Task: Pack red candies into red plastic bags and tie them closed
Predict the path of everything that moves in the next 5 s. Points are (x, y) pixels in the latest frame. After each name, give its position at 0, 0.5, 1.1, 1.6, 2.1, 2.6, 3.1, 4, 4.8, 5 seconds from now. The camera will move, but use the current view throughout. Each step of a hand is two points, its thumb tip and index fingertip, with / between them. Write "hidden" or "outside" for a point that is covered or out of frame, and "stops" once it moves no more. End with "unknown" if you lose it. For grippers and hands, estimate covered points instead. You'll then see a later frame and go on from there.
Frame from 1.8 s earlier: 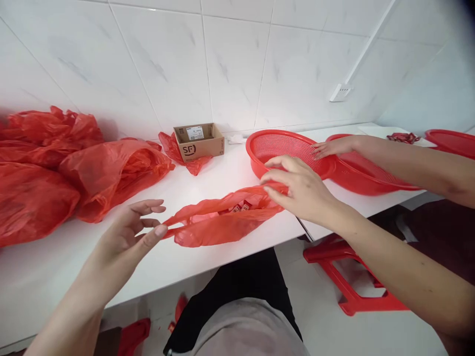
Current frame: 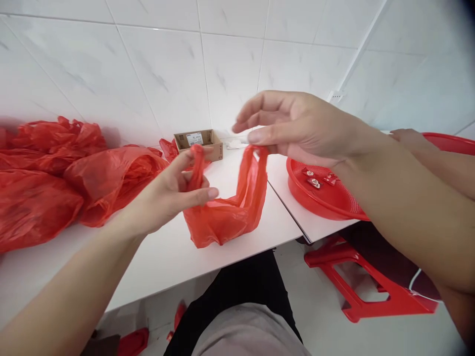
red plastic bag: (223, 216) (213, 230) (221, 220) (220, 227) (221, 227) (222, 224) (223, 228) (225, 220) (221, 216) (220, 217)
left hand: (216, 193)/(214, 154) (219, 171)/(219, 194) (204, 207)/(218, 213) (186, 209)/(196, 201) (200, 214)/(208, 206) (198, 213)/(205, 213) (212, 209)/(218, 212) (209, 202)/(217, 197) (188, 208)/(192, 202) (186, 210)/(189, 204)
right hand: (248, 140)/(237, 127) (233, 183)/(222, 176) (226, 183)/(209, 172) (240, 200)/(238, 208) (248, 196)/(245, 205) (246, 200)/(244, 203) (231, 202)/(231, 208) (235, 193)/(236, 198) (254, 192)/(250, 193) (254, 191)/(251, 193)

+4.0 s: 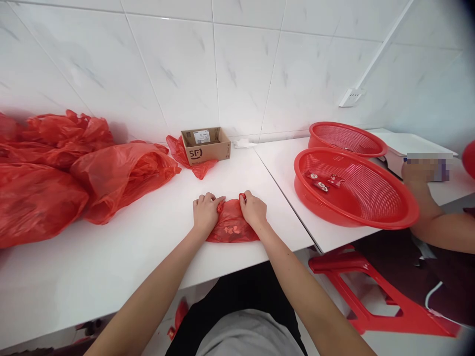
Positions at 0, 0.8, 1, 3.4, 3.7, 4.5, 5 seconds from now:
left hand: (215, 204)/(224, 198) (194, 208)/(198, 202) (192, 210)/(195, 204) unknown
right hand: (242, 195)/(243, 200) (262, 195)/(258, 195) (263, 194)/(259, 195) (251, 196)/(252, 201) stops

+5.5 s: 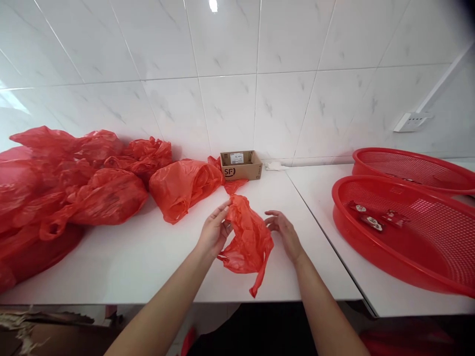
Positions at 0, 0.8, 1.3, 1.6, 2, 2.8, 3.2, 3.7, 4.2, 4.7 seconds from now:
red plastic bag: (246, 239) (274, 218) (247, 216) (243, 226) (242, 242) (257, 271) (271, 261) (268, 249) (274, 255) (273, 278)
left hand: (231, 208)/(232, 201) (251, 232)/(246, 216) (211, 211)/(212, 214) (203, 212)/(204, 212) (207, 217)/(212, 220) (222, 252)/(233, 247) (228, 247)/(244, 245) (232, 237)/(244, 223) (244, 234)/(250, 225) (244, 239)/(245, 236)
right hand: (276, 216)/(266, 216) (292, 210)/(288, 212) (284, 213)/(282, 215) (300, 213)/(300, 213) (278, 258)/(271, 240) (290, 294)/(263, 268) (296, 279)/(280, 254) (287, 291)/(270, 240) (356, 212)/(358, 207) (362, 226)/(360, 205)

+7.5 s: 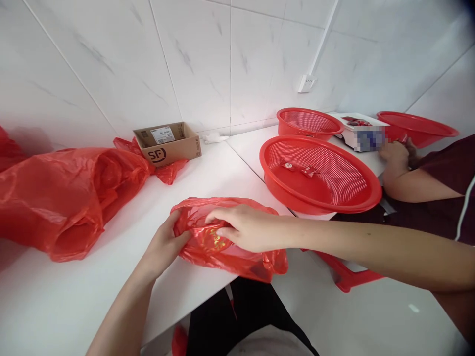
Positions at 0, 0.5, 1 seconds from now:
red candy with gold print: (215, 239) (215, 228) (215, 227)
left hand: (196, 229)/(197, 211) (202, 232)/(201, 208) (216, 239)/(207, 218)
right hand: (219, 229)/(204, 221) (214, 220)/(206, 203) (235, 234)/(214, 208)

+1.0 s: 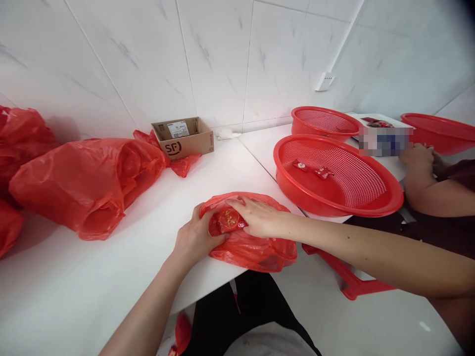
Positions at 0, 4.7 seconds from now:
red plastic bag: (249, 237) (242, 218)
red candy with gold print: (226, 221) (210, 220)
shiny red wrapped candy: (324, 172) (259, 195)
left hand: (226, 232)/(218, 211) (197, 235)/(193, 209)
right hand: (245, 229)/(226, 202) (251, 191)/(255, 194)

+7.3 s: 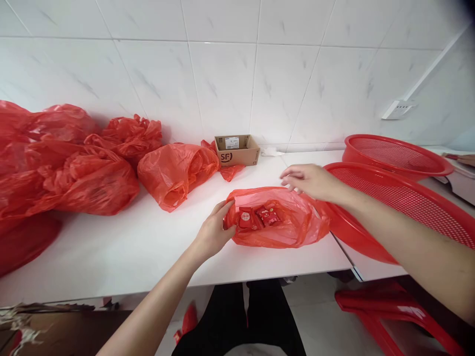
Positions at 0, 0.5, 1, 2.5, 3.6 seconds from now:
red plastic bag: (278, 218) (273, 220) (271, 220) (267, 222) (228, 222)
small red wrapped candy: hidden hidden (298, 195) (260, 209) hidden
left hand: (234, 225)/(235, 201) (237, 226)/(237, 202) (238, 226)/(236, 201) (227, 222)/(217, 206) (196, 271)/(199, 255)
right hand: (284, 181)/(279, 182) (322, 209)/(332, 219) (288, 195)/(292, 193) (329, 234)/(330, 208) (221, 117)/(215, 108)

